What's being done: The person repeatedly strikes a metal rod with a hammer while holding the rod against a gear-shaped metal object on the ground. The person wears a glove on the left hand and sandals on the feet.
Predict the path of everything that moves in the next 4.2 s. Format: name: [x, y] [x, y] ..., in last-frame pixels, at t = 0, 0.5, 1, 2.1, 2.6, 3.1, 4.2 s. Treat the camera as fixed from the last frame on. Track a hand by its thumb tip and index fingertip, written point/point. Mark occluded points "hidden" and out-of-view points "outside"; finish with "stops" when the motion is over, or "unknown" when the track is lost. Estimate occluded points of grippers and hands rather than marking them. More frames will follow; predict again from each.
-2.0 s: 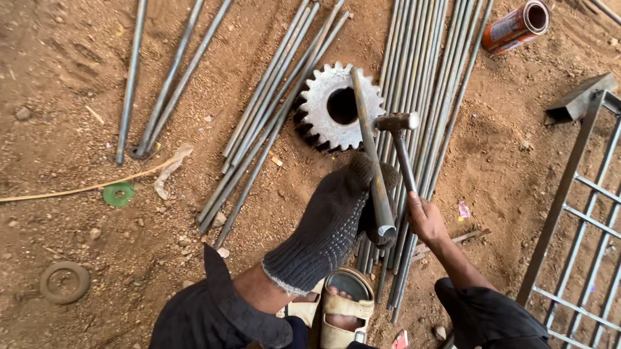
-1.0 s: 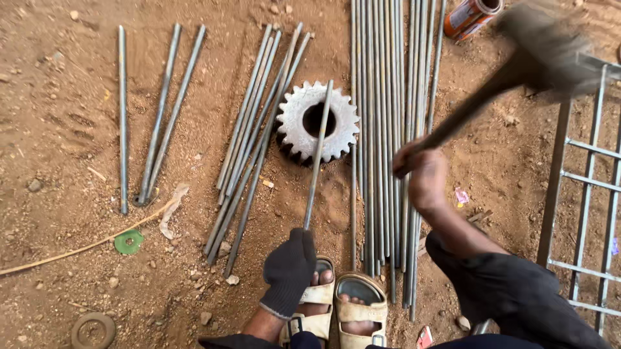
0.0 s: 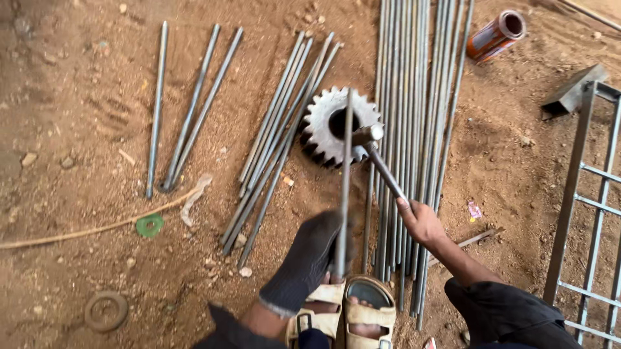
metal-handled hammer: [380, 163] [379, 168] [378, 164] [402, 158] [387, 162] [387, 163] [432, 118]
short steel rod: [345, 179] [346, 154] [341, 153] [343, 157] [354, 154] [351, 152] [347, 148]
left hand: [338, 215]/[351, 230] [341, 165]/[369, 174] [339, 163]/[366, 177] [329, 221]/[329, 222] [349, 165]/[372, 183] [349, 161]/[373, 176] [333, 220]/[325, 223]
right hand: [400, 200]/[406, 219] [399, 202]/[405, 222] [398, 202]/[405, 221] [420, 195]/[424, 213] [407, 199]/[415, 218] [407, 201]/[413, 220] [424, 163]/[419, 180]

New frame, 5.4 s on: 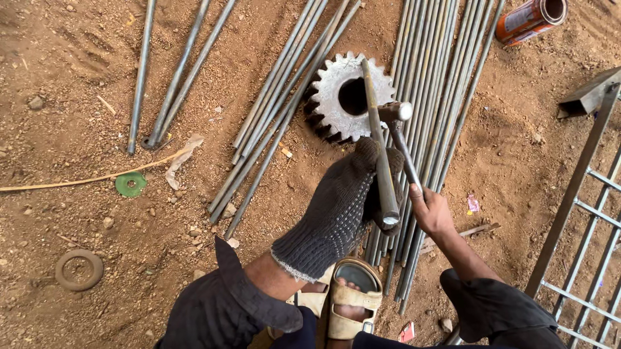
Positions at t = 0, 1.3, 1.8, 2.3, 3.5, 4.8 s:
short steel rod: [376, 138] [354, 141] [378, 126] [374, 127] [352, 143] [380, 137]
left hand: [374, 151]/[398, 175] [342, 187]/[350, 198] [366, 137]/[395, 157] [373, 140]/[395, 163] [336, 211]/[337, 217] [373, 172]/[396, 192]

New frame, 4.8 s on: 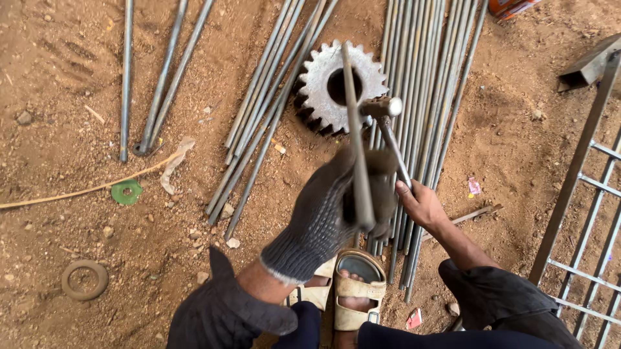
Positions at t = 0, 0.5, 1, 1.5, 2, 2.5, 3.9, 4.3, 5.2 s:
metal-handled hammer: [390, 138] [530, 73] [399, 139] [398, 135] [397, 135] [399, 129] [395, 136] [592, 59] [391, 147]
short steel rod: [355, 134] [364, 100] [230, 82] [153, 62] [158, 71] stops
short steel rod: [259, 67] [259, 67] [259, 67] [259, 67] [272, 59] [355, 80] [335, 109] [337, 148] [341, 148]
left hand: [351, 168]/[376, 185] [337, 173]/[329, 180] [229, 162]/[223, 170] [189, 131]/[169, 135] [254, 128]/[233, 128] [328, 162]/[322, 169] [340, 131]/[366, 161] [300, 221]/[295, 227] [313, 207]/[326, 223]
right hand: [401, 185]/[405, 200] [454, 140]/[446, 153] [407, 184]/[420, 190] [410, 183]/[417, 198] [406, 182]/[412, 196] [409, 180]/[415, 196] [400, 185]/[404, 189] [477, 151]/[470, 154] [398, 183]/[407, 189]

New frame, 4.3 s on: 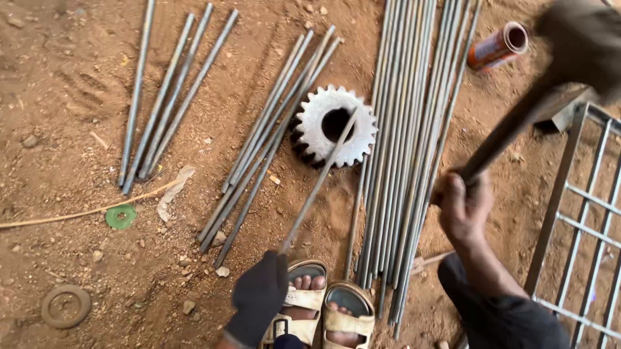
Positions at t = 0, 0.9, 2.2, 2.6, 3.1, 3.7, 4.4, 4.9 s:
metal-handled hammer: [534, 102] [371, 178] [437, 137] [458, 142] [372, 172] [372, 178] [381, 148] [378, 173]
short steel rod: [319, 182] [323, 180] [339, 129] [317, 142] [325, 165] [337, 157] [321, 157] [339, 156]
left hand: [286, 254]/[281, 260] [298, 239]/[312, 255] [321, 199]/[310, 204] [352, 241]/[342, 215] [324, 181]/[329, 199] [322, 144]/[349, 168] [313, 213]/[304, 215] [327, 144]/[354, 167]
right hand: [448, 182]/[442, 185] [380, 213]/[390, 218] [403, 174]/[405, 193] [432, 187]/[438, 205] [391, 221]/[395, 225] [380, 222]/[386, 230] [396, 189]/[399, 198] [393, 209]/[398, 227]

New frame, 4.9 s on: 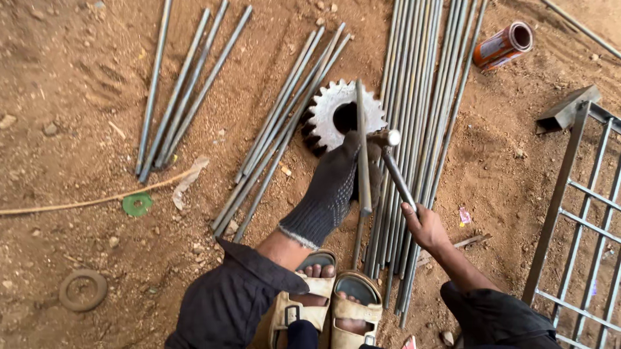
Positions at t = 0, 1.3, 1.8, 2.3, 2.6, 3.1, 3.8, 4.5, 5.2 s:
metal-handled hammer: [393, 168] [418, 139] [576, 82] [399, 150] [395, 156] [390, 155] [388, 154] [390, 157] [392, 150]
short steel rod: [362, 145] [360, 125] [361, 163] [350, 164] [236, 84] [181, 82] stops
short steel rod: [283, 102] [283, 102] [283, 102] [283, 102] [283, 102] [287, 90] [334, 84] [353, 121] [359, 96]
left hand: [353, 132]/[378, 157] [336, 181]/[324, 187] [323, 219]/[310, 221] [311, 220]/[301, 224] [216, 144]/[199, 152] [258, 153]/[238, 157] [309, 168]/[315, 175] [348, 137]/[373, 163] [327, 164]/[313, 169]
right hand: [406, 205]/[410, 223] [424, 194]/[419, 213] [525, 151]/[490, 160] [407, 196]/[411, 209] [405, 199]/[415, 213] [400, 199]/[406, 217] [396, 198]/[403, 214] [401, 201]/[405, 215] [398, 192]/[400, 199]

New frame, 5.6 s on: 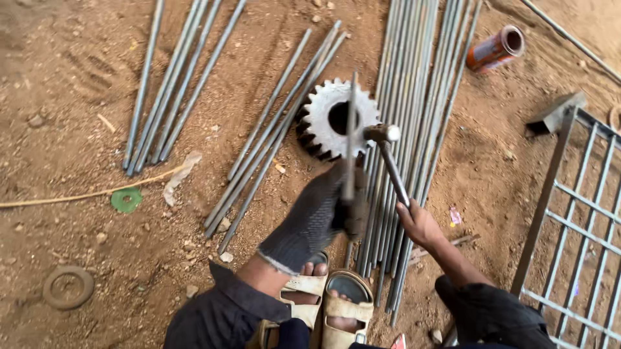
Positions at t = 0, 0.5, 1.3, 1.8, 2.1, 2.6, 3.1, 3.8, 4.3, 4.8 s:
metal-handled hammer: [390, 163] [394, 165] [437, 117] [413, 108] [449, 102] [404, 122] [410, 98] [398, 130] [388, 160] [397, 160]
short steel rod: [351, 141] [361, 128] [353, 124] [337, 168] [339, 170] [333, 176] [333, 167] [332, 172] [368, 151] [364, 160]
left hand: [341, 165]/[359, 186] [353, 148]/[373, 168] [327, 194]/[321, 200] [303, 244]/[299, 248] [298, 244]/[304, 252] [299, 239]/[302, 249] [296, 236]/[300, 249] [296, 232]/[307, 245] [366, 171]/[384, 203] [363, 196]/[367, 216]
right hand: [402, 205]/[404, 214] [401, 206]/[404, 217] [442, 174]/[439, 180] [440, 164]/[431, 177] [445, 157]/[442, 170] [425, 159]/[422, 180] [442, 143]/[438, 167] [421, 173]/[421, 188] [404, 205]/[406, 216] [405, 206]/[402, 220]

